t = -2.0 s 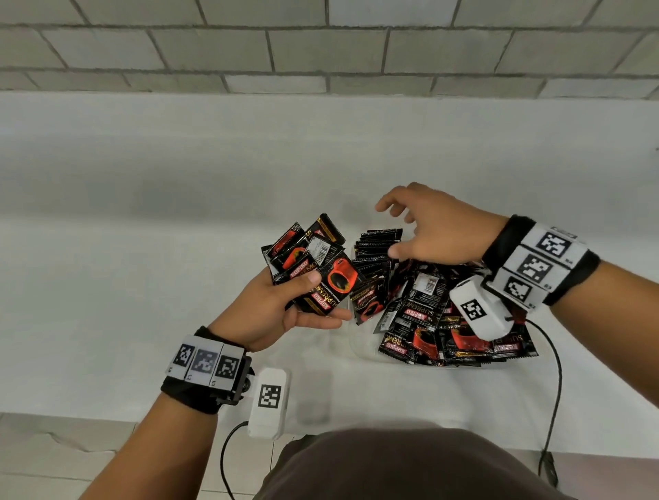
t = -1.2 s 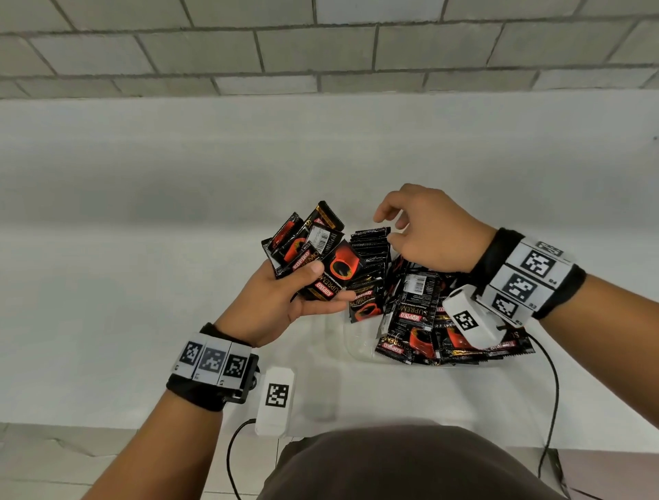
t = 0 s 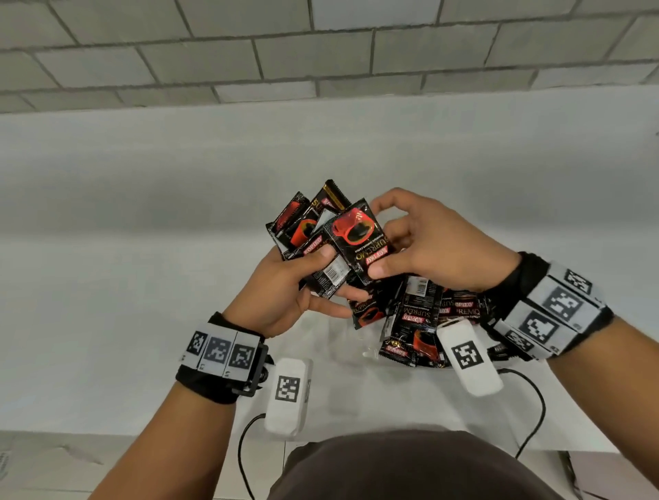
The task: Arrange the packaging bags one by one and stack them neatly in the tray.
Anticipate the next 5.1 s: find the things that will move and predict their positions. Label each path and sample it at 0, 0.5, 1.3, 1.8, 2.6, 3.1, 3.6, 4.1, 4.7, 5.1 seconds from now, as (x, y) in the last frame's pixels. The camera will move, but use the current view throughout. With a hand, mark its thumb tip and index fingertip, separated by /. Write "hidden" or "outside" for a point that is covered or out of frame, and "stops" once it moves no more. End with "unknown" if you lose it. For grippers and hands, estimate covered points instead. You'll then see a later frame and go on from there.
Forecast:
bunch of black coffee sachets: (311, 235) (301, 239) (285, 241) (287, 250) (316, 250) (322, 233) (319, 250) (271, 242) (287, 250) (293, 250)
black and red coffee sachet: (360, 239) (366, 243) (373, 302) (365, 316) (365, 320) (365, 320) (365, 320) hidden hidden hidden
black and red coffee sachet: hidden hidden hidden hidden (367, 234) (357, 265) (381, 259) (365, 312) (363, 323) (363, 323)
left hand: (334, 250)/(349, 235) (320, 258)/(335, 241) (304, 256)/(317, 243) (308, 265)/(321, 254) (336, 254)/(353, 248) (341, 251)/(360, 234) (345, 259)/(359, 253) (297, 245)/(307, 237) (314, 255)/(326, 247) (317, 256)/(328, 239)
right hand: (370, 272)/(365, 220) (408, 246)/(396, 245) (376, 292)/(381, 283) (366, 298)/(384, 278) (378, 231)/(370, 216) (365, 276)/(349, 262) (389, 250)/(377, 235) (377, 294)/(381, 293) (363, 285)/(382, 268) (397, 208)/(397, 209)

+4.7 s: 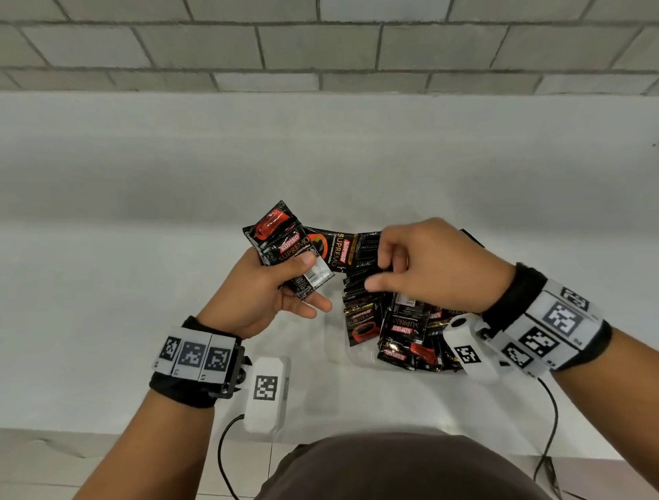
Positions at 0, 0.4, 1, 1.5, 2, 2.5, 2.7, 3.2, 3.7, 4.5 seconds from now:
bunch of black coffee sachets: (287, 247) (293, 248) (279, 251) (288, 251) (312, 243) (304, 232) (302, 239) (307, 248) (277, 251) (291, 257)
black and red coffee sachet: hidden (384, 210) (369, 314) (365, 327) (364, 331) (364, 331) (364, 331) (364, 331) hidden hidden
black and red coffee sachet: hidden hidden hidden hidden (349, 270) (339, 247) (341, 256) (352, 270) (367, 320) (363, 336)
left hand: (315, 253)/(327, 246) (318, 255)/(329, 237) (302, 258)/(309, 241) (312, 257)/(318, 243) (334, 246)/(359, 248) (331, 261)/(345, 245) (335, 265)/(345, 246) (334, 273)/(339, 248) (292, 263)/(296, 254) (309, 272)/(316, 258)
right hand: (364, 286)/(384, 269) (403, 209)/(403, 210) (372, 300)/(370, 289) (359, 320)/(377, 296) (352, 261)/(353, 236) (338, 274)/(333, 247) (352, 258)/(340, 242) (358, 252)/(354, 225) (383, 308)/(383, 298) (366, 325)/(377, 296)

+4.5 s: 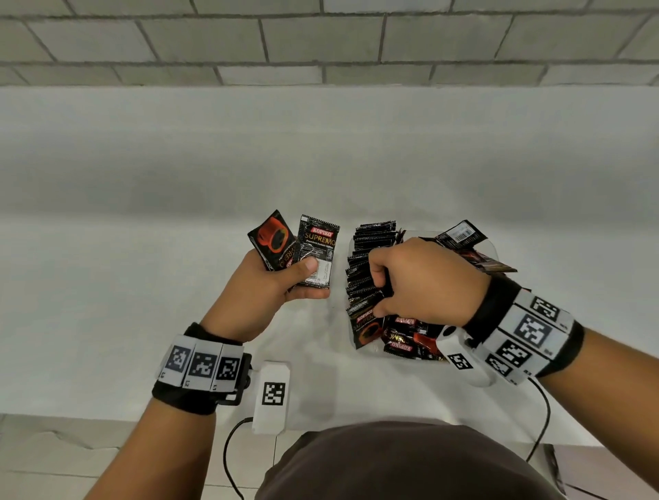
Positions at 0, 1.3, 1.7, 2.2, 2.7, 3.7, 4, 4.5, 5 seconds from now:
bunch of black coffee sachets: (295, 247) (290, 244) (291, 257) (301, 264) (307, 246) (290, 256) (291, 253) (315, 250) (341, 251)
black and red coffee sachet: hidden (373, 263) (369, 315) (367, 328) (370, 328) hidden hidden hidden hidden
black and red coffee sachet: hidden hidden hidden hidden (349, 239) (370, 322) (367, 329) (368, 327) (372, 332)
left hand: (313, 262)/(320, 248) (327, 263)/(316, 271) (298, 264)/(308, 261) (315, 270)/(319, 270) (345, 264)/(350, 248) (294, 271)/(305, 255) (292, 270)/(306, 250) (305, 268)/(304, 253) (320, 270)/(310, 257)
right hand: (370, 314)/(380, 286) (382, 259)/(383, 229) (372, 298)/(369, 291) (367, 328)/(382, 297) (359, 265)/(371, 245) (370, 300)/(374, 294) (375, 304)/(379, 297) (379, 308)/(385, 304) (372, 275)/(376, 260)

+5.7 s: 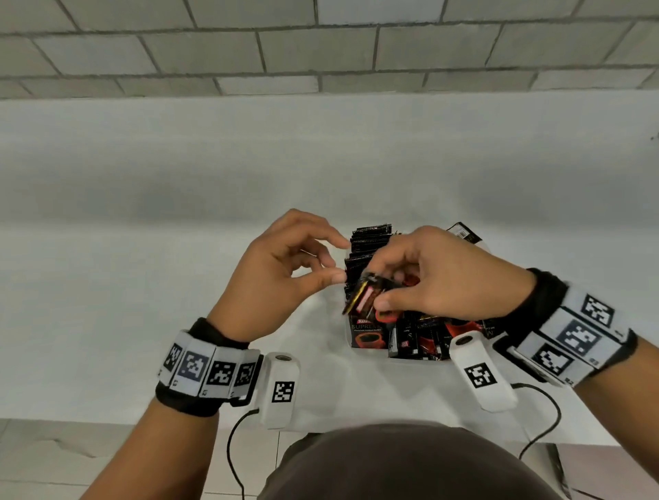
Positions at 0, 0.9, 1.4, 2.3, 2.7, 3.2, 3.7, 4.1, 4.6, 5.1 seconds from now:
bunch of black coffee sachets: (371, 297) (368, 335) (369, 336) hidden hidden hidden hidden hidden hidden hidden
row of upright black sachets: (366, 270) (366, 270) (366, 270) (366, 270) (366, 270) (379, 272) (386, 268) (381, 265) (381, 264) (373, 264)
left hand: (343, 276)/(343, 253) (357, 333)/(350, 301) (363, 328)/(347, 282) (369, 336)/(379, 219) (370, 333)/(377, 221) (372, 335)/(374, 222) (373, 314)/(373, 224) (373, 309)/(363, 222) (381, 311)/(363, 218) (364, 337)/(368, 220)
right hand: (372, 300)/(358, 284) (381, 338)/(391, 302) (390, 311)/(391, 282) (414, 287)/(386, 274) (414, 301)/(402, 293) (380, 323)/(406, 309) (378, 315)/(400, 303) (414, 314)/(396, 301) (409, 299)/(404, 303) (393, 279)/(379, 284)

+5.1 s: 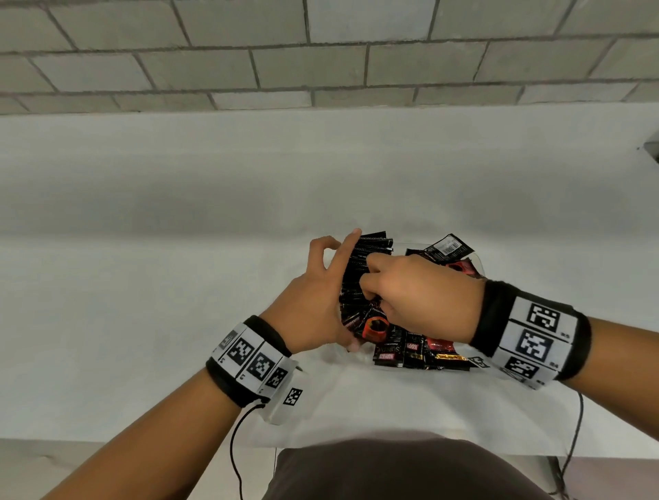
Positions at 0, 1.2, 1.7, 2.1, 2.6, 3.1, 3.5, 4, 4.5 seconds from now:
black and red coffee sachet: (375, 325) (359, 336) (359, 336) (357, 334) hidden hidden hidden hidden hidden
left hand: (357, 351)/(360, 234) (343, 318)/(357, 309) (337, 324)/(343, 320) (348, 326)/(350, 311) (352, 325)/(347, 313) (333, 319)/(349, 310) (337, 322)/(350, 320) (341, 320)/(355, 319) (342, 319)/(352, 304)
right hand: (384, 293)/(371, 298) (414, 359)/(392, 357) (419, 351)/(394, 360) (410, 353)/(394, 361) (379, 312)/(382, 318) (375, 311)/(382, 311) (404, 347)/(381, 324) (419, 322)/(426, 316) (400, 318)/(373, 319)

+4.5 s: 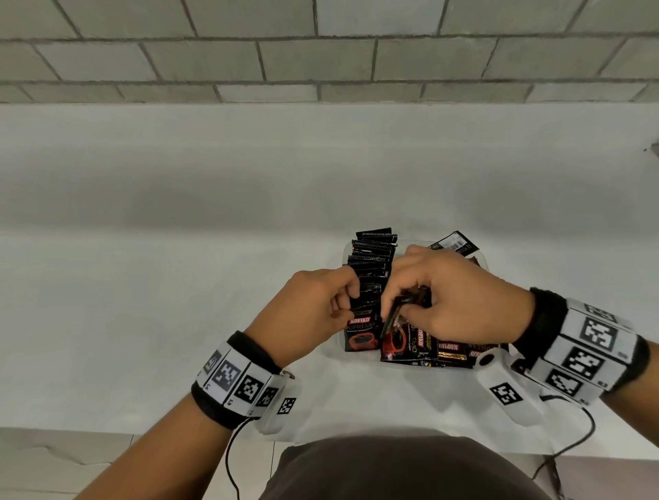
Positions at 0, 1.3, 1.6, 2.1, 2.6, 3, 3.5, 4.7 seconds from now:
black and red coffee sachet: (397, 325) (367, 339) hidden hidden hidden hidden hidden hidden
black and red coffee sachet: hidden (410, 303) (390, 326) (365, 337) (364, 339) (364, 339) (364, 339) hidden
black and red coffee sachet: hidden hidden hidden hidden (411, 268) (429, 256) (382, 310) (368, 342)
left hand: (346, 315)/(356, 299) (367, 327)/(359, 314) (351, 318)/(353, 315) (361, 325)/(364, 317) (344, 317)/(364, 320) (345, 315)/(364, 318) (349, 312)/(361, 309) (364, 328)/(383, 320)
right hand: (405, 314)/(378, 314) (421, 298)/(411, 290) (391, 324)/(395, 304) (366, 351)/(379, 313) (397, 271)/(429, 264) (432, 251)/(436, 241) (397, 323)/(406, 314) (409, 268)/(438, 259)

